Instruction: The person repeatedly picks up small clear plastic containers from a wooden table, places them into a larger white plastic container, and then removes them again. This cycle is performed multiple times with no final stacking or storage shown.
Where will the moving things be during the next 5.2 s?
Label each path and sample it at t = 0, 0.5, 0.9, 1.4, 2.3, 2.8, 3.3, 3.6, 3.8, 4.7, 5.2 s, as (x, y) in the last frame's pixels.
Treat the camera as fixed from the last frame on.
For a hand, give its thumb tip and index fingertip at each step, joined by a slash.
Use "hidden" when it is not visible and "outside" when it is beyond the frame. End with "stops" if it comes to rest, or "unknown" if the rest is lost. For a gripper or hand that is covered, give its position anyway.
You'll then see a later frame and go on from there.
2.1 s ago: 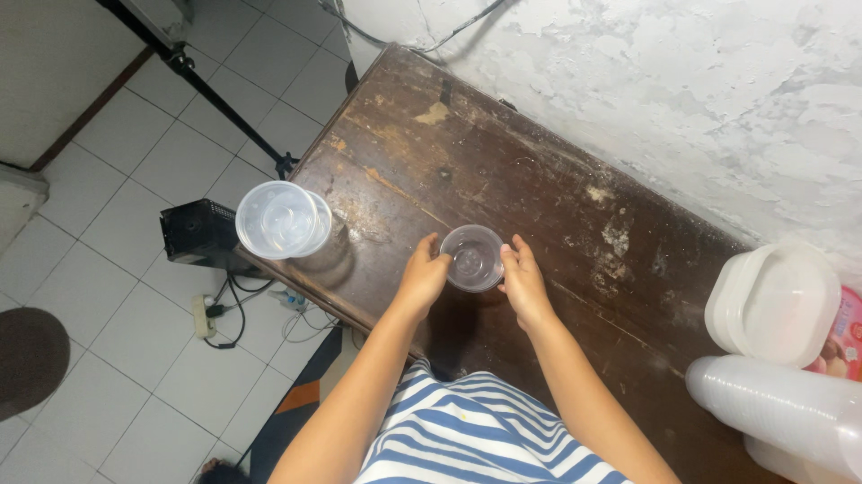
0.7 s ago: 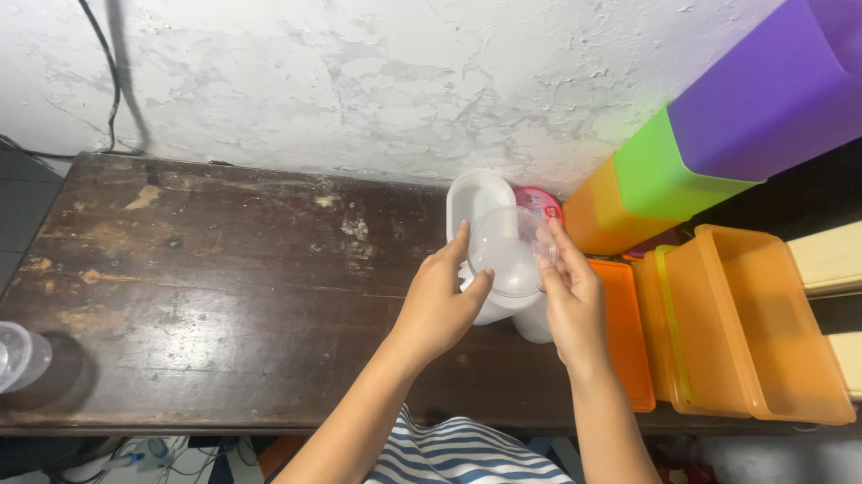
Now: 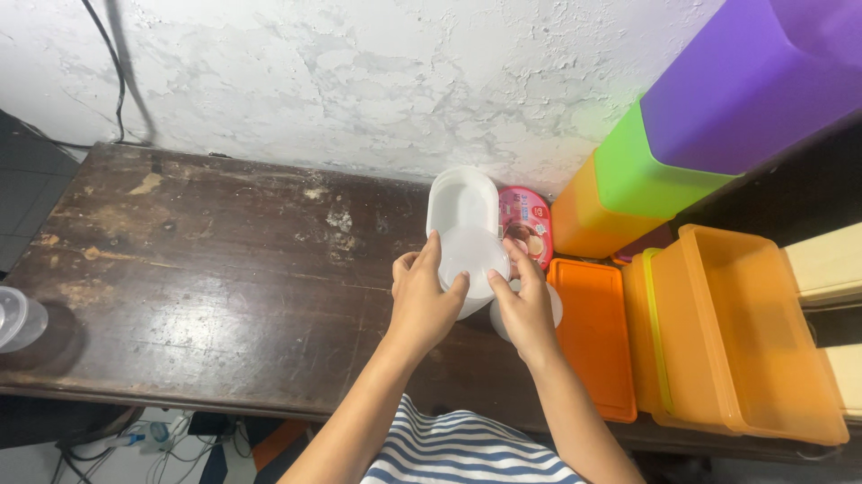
clear plastic cup: (471, 265) (474, 261) (478, 261) (462, 249) stops
clear plastic cup: (7, 317) (7, 317) (7, 317) (7, 317) (31, 290) (54, 298) (57, 302) (63, 302) (67, 303) (81, 298) (83, 298)
clear plastic cup: (31, 321) (31, 321) (31, 321) (31, 321) (52, 301) (66, 305) (66, 306) (72, 306) (74, 305) (84, 301) (84, 300)
round clear plastic lid: (5, 315) (5, 315) (5, 315) (5, 315) (27, 287) (52, 296) (54, 300) (61, 301) (65, 301) (79, 297) (81, 297)
left hand: (465, 279)/(430, 233) (465, 281)/(430, 235) (465, 279)/(432, 232) (165, 223)/(115, 193) outside outside outside outside outside outside/(4, 290) outside/(9, 287)
right hand: (489, 273)/(504, 241) (488, 274)/(505, 242) (501, 264)/(517, 238) (279, 198)/(272, 153) (24, 279)/(34, 243) (38, 264)/(68, 247) (37, 270)/(72, 259) (41, 272)/(75, 266) (45, 270)/(75, 268) (65, 264)/(92, 264) (68, 263)/(92, 263)

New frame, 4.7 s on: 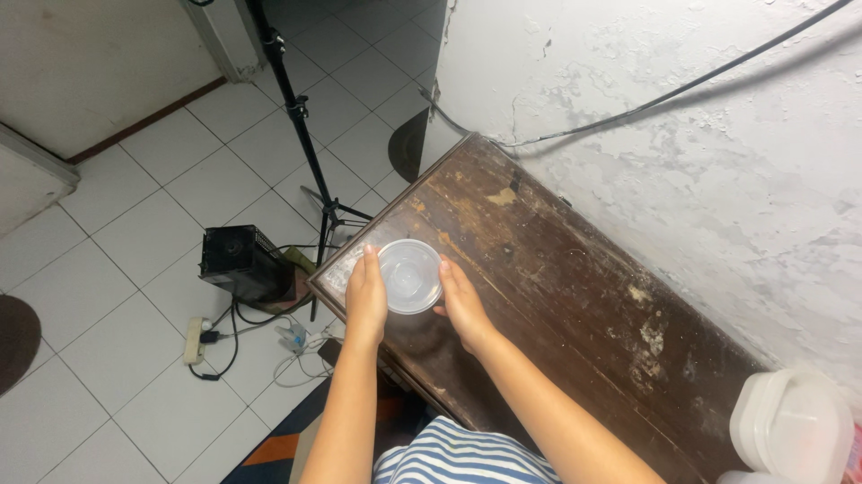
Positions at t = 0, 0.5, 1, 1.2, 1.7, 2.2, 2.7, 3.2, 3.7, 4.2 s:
clear plastic cup: (408, 277) (413, 281) (456, 285) (482, 290) (539, 319) (557, 335) (581, 346) (612, 422) (593, 410) (599, 408)
clear plastic cup: (409, 281) (414, 283) (455, 287) (480, 292) (535, 319) (552, 335) (572, 348) (546, 331) stops
round clear plastic lid: (408, 276) (413, 280) (457, 284) (484, 290) (543, 319) (561, 335) (587, 347) (621, 424) (602, 412) (610, 409)
left hand: (365, 248)/(382, 253) (373, 252)/(392, 257) (426, 257)/(440, 264) (458, 259)/(466, 264) (530, 288)/(528, 294) (552, 307)/(542, 308) (587, 328)/(573, 312) (632, 410)/(616, 395) (610, 402)/(595, 382) (617, 407)/(592, 360)
right hand: (445, 264)/(438, 258) (450, 267)/(442, 259) (494, 277)/(477, 272) (522, 287)/(503, 281) (581, 325)/(561, 315) (597, 341)/(576, 329) (630, 358)/(602, 339) (657, 430)/(628, 412) (636, 416)/(611, 399) (655, 418)/(642, 402)

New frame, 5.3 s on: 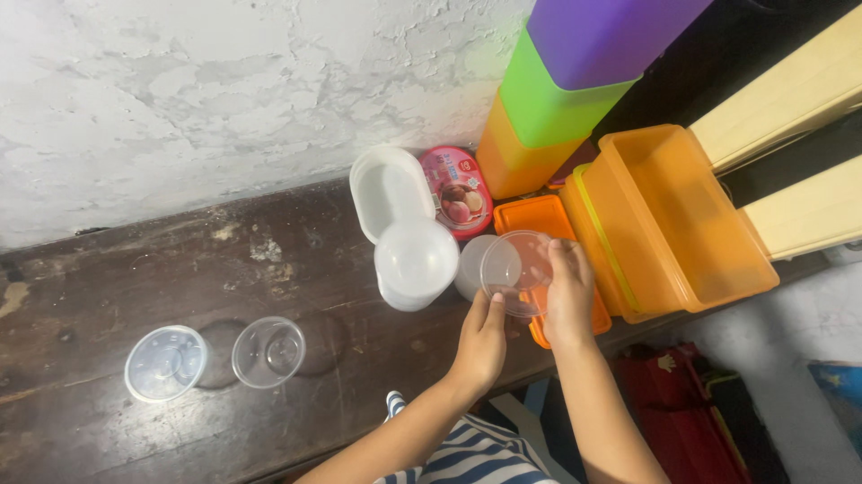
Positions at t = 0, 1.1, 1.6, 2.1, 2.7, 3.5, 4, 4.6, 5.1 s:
clear plastic cup: (269, 352) (269, 352) (269, 352) (269, 352) (267, 371) (264, 371) (266, 330) (380, 249) (413, 245)
round clear plastic lid: (520, 273) (493, 270) stops
left hand: (497, 293)/(516, 294) (488, 284)/(506, 316) (488, 285)/(502, 317) (403, 306)/(432, 315) (257, 377)/(246, 358) (263, 386)/(266, 356) (252, 380)/(204, 332) (369, 289)/(320, 218) (408, 273)/(365, 226)
right hand: (557, 246)/(549, 245) (511, 247)/(507, 236) (512, 250)/(511, 237) (499, 218)/(492, 195) (301, 334)/(307, 310) (271, 365)/(279, 334) (295, 311)/(302, 296) (429, 234)/(413, 206) (452, 235)/(445, 206)

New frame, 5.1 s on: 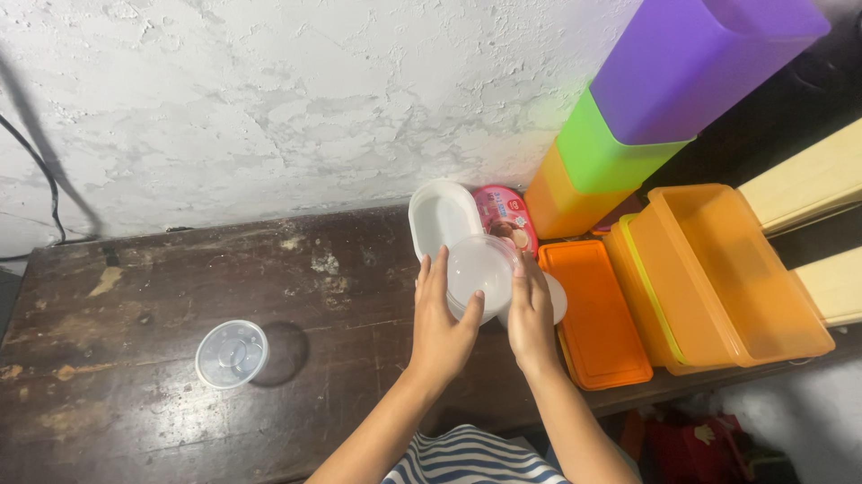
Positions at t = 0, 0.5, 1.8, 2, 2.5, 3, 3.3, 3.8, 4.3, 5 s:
round clear plastic lid: (232, 354) (232, 354) (234, 357) (237, 356) (228, 353) (215, 346) (236, 334) (405, 277) (584, 267) (541, 299)
left hand: (478, 298)/(441, 251) (475, 299)/(433, 255) (246, 404)/(174, 341) (248, 393)/(182, 337) (248, 383)/(194, 335) (175, 376)/(183, 362) (207, 340)/(225, 328) (371, 286)/(391, 273) (559, 296)/(567, 274) (543, 326)/(515, 304)
right hand: (521, 267)/(513, 240) (508, 277)/(528, 250) (227, 390)/(239, 315) (229, 402)/(229, 317) (216, 392)/(222, 312) (199, 395)/(203, 301) (209, 391)/(209, 285) (397, 336)/(453, 232) (572, 306)/(632, 239) (547, 326)/(570, 273)

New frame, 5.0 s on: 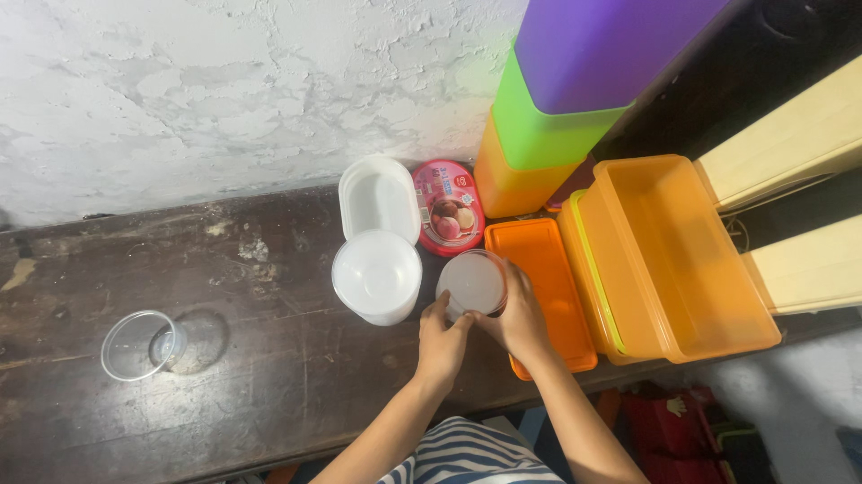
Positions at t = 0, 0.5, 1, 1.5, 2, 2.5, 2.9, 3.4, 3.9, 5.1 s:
clear plastic cup: (143, 344) (143, 344) (143, 344) (143, 344) (143, 344) (161, 347) (153, 342) (120, 264) (308, 256) (358, 269)
left hand: (469, 314)/(445, 290) (466, 317)/(441, 297) (474, 324)/(447, 299) (257, 323)/(247, 275) (91, 376)/(74, 364) (128, 365)/(130, 348) (113, 366)/(124, 340) (80, 310)/(71, 249) (266, 294)/(260, 234) (335, 301)/(320, 255)
right hand: (473, 314)/(499, 256) (467, 313)/(498, 259) (469, 313)/(505, 259) (358, 276)/(370, 223) (146, 345)/(161, 306) (173, 354)/(205, 314) (174, 350)/(201, 315) (181, 282)/(203, 226) (358, 269)/(382, 219) (383, 290)/(413, 240)

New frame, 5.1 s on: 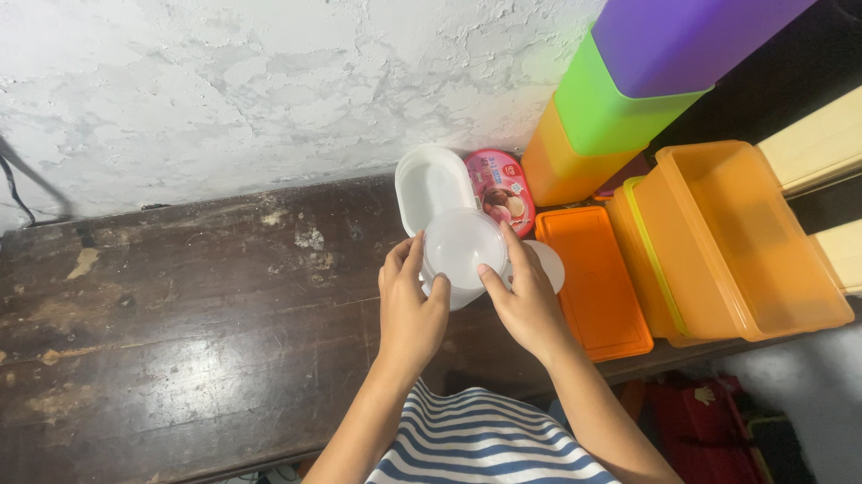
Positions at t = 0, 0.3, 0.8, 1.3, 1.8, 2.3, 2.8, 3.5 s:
left hand: (438, 280)/(420, 236) (440, 278)/(409, 233) (435, 247)/(406, 201) (475, 237)/(449, 182) (548, 220)/(525, 163) (646, 216)/(636, 143) (642, 219)/(630, 142) (489, 204)/(465, 122)
right hand: (481, 270)/(505, 222) (479, 271)/(505, 219) (516, 245)/(546, 195) (609, 242)/(641, 196) (700, 252)/(736, 212) (803, 253)/(848, 212) (804, 247)/(846, 196) outside

